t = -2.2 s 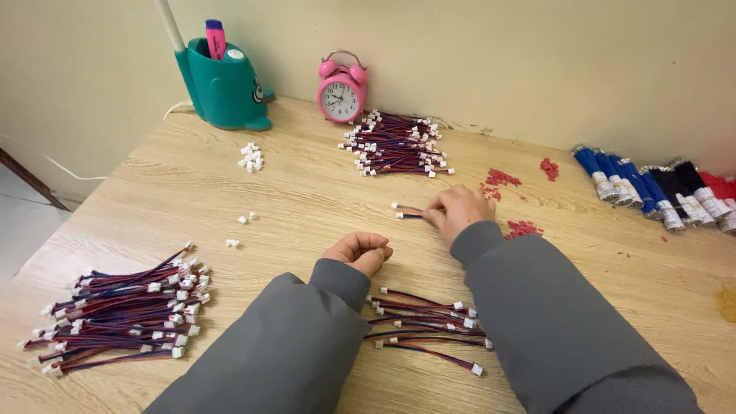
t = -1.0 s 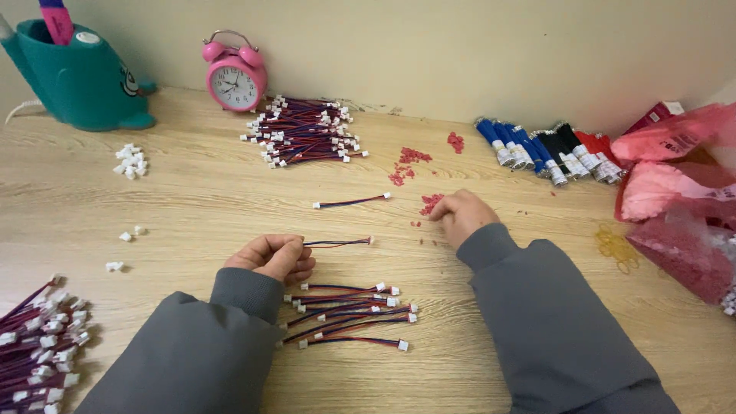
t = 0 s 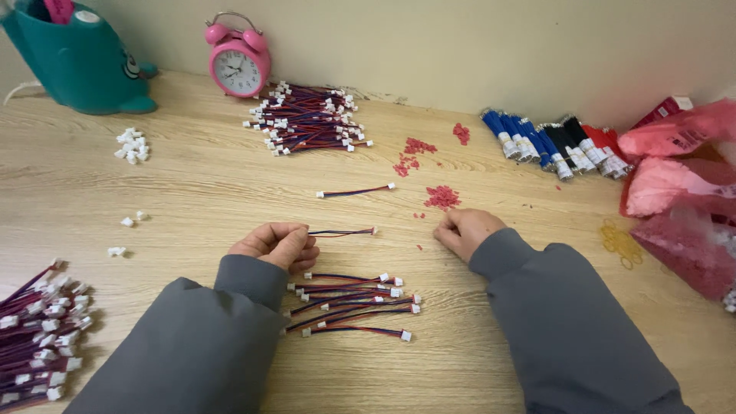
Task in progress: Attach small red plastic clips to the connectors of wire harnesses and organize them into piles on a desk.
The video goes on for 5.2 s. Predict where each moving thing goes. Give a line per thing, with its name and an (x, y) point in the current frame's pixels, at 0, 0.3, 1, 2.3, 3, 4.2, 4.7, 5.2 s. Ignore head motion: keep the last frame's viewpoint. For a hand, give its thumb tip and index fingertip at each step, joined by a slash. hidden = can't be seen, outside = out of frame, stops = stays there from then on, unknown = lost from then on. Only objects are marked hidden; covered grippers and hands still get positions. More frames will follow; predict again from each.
red and blue wire harness: (338, 232) (337, 232) (322, 230) (321, 229) (314, 236) (340, 276) stops
red and blue wire harness: (355, 192) (355, 192) (355, 192) (355, 192) (355, 192) (333, 217) (341, 221) (340, 222)
left hand: (304, 231)/(305, 231) (311, 233)/(306, 229) (309, 227)/(306, 228) (306, 229)/(301, 218) (305, 231)/(300, 218) (299, 229)/(289, 204) (301, 230)/(302, 224) (300, 229)/(302, 225)
right hand: (436, 236)/(444, 236) (424, 224)/(424, 218) (329, 233)/(326, 222) (318, 234)/(315, 216) (317, 237)/(313, 228) (338, 212)/(348, 213) (432, 227)/(432, 220) (414, 245)/(419, 242)

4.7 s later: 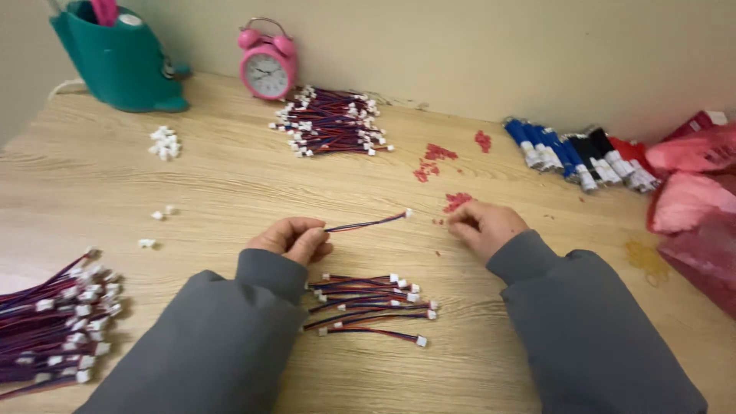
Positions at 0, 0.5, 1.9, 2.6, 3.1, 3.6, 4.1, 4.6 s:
red and blue wire harness: (362, 224) (362, 225) (362, 226) (350, 227) (337, 231) (337, 227) (336, 230) (355, 229)
right hand: (452, 234)/(452, 227) (433, 251)/(438, 249) (416, 243)/(417, 237) (380, 229)/(374, 224) (338, 239)/(331, 225) (341, 230)/(336, 220) (337, 235)/(329, 221) (335, 230)/(324, 225)

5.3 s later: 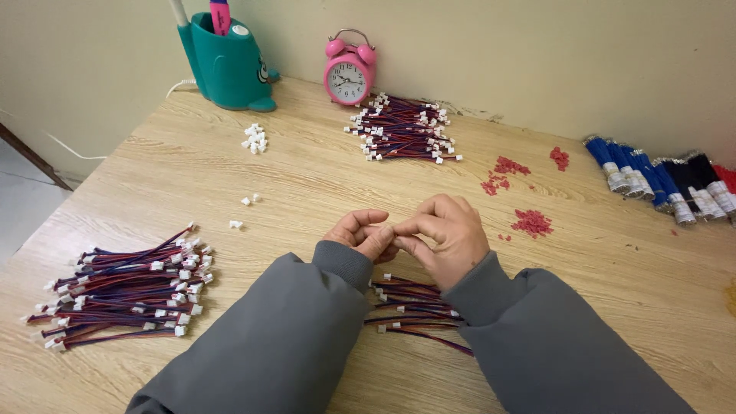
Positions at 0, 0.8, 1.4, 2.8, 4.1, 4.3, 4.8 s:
red and blue wire harness: (420, 236) (398, 238) (408, 278) (408, 278) hidden hidden hidden
bunch of red and blue wire harnesses: (411, 151) (411, 151) (396, 160) (414, 182) stops
red and blue wire harness: hidden hidden hidden (415, 227) (398, 224) stops
right hand: (395, 235)/(393, 231) (400, 244)/(395, 236) (408, 165)/(401, 156) (521, 246)/(519, 237) (407, 228)/(406, 216) (409, 223)/(407, 218) (403, 236)/(406, 220)

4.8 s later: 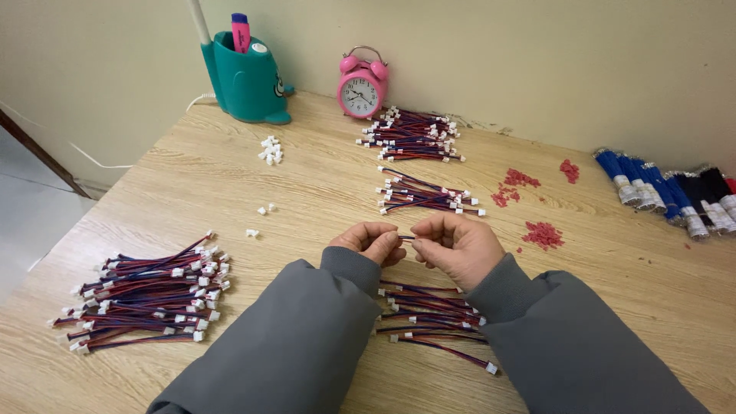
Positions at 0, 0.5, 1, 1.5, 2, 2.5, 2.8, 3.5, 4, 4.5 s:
red and blue wire harness: (408, 238) (412, 237) (421, 237) (404, 241) (405, 242) (421, 281) stops
red and blue wire harness: hidden hidden hidden hidden hidden hidden (420, 204) (422, 230) stops
left hand: (395, 233)/(395, 229) (397, 232)/(394, 227) (396, 232)/(390, 227) (393, 235)/(388, 224) (399, 239)/(394, 224) (391, 238)/(391, 229) (383, 236)/(372, 219) (383, 234)/(385, 226) stops
right hand: (414, 246)/(417, 230) (410, 239)/(408, 232) (404, 238)/(409, 231) (405, 241)/(402, 234) (407, 246)/(405, 237) (418, 202)/(419, 192) (429, 201)/(432, 196) (546, 242)/(535, 234) (521, 259)/(514, 255) (536, 247)/(530, 240)

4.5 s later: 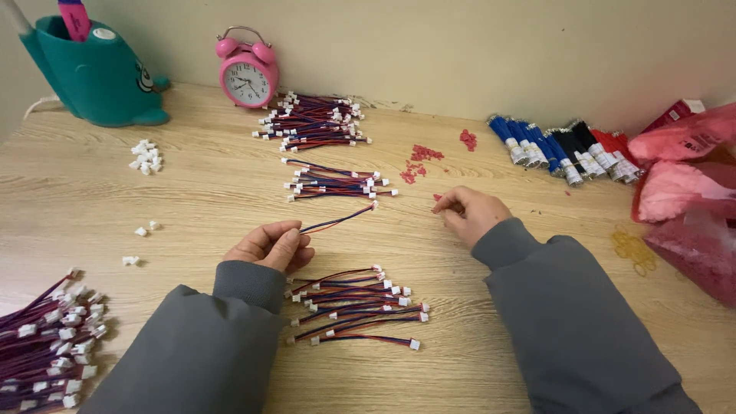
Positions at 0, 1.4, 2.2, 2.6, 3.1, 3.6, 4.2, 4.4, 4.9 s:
right hand: (446, 217)/(440, 212) (453, 221)/(456, 216) (448, 218)/(452, 221) (452, 205)/(453, 202) (446, 206)/(442, 195) (439, 210)/(440, 200) (452, 192)/(454, 189) (463, 184)/(466, 177) (464, 199)/(458, 190)

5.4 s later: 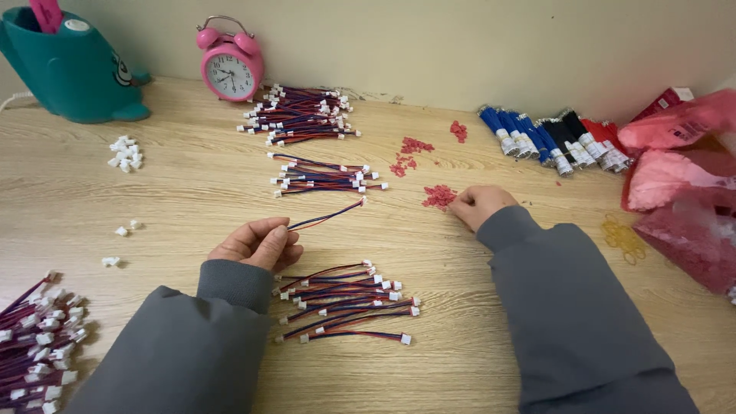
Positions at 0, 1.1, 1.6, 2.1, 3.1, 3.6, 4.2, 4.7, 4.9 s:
red and blue wire harness: (325, 216) (325, 214) (303, 224) (313, 222) (302, 234) (332, 243) (334, 260) stops
red and blue wire harness: hidden hidden hidden hidden hidden hidden (323, 188) (328, 223) (331, 224)
left hand: (282, 229)/(287, 223) (297, 227)/(294, 218) (292, 225)/(294, 218) (287, 224)/(284, 215) (293, 230)/(285, 216) (294, 236)/(284, 213) (284, 225)/(271, 210) (283, 224)/(286, 219) (286, 228)/(288, 218)
right hand: (449, 211)/(455, 213) (394, 203)/(394, 179) (310, 218)/(307, 206) (293, 227)/(291, 226) (307, 235)/(300, 227) (325, 194)/(326, 185) (327, 182)/(333, 179) (431, 175)/(431, 174) (443, 192)/(437, 188)

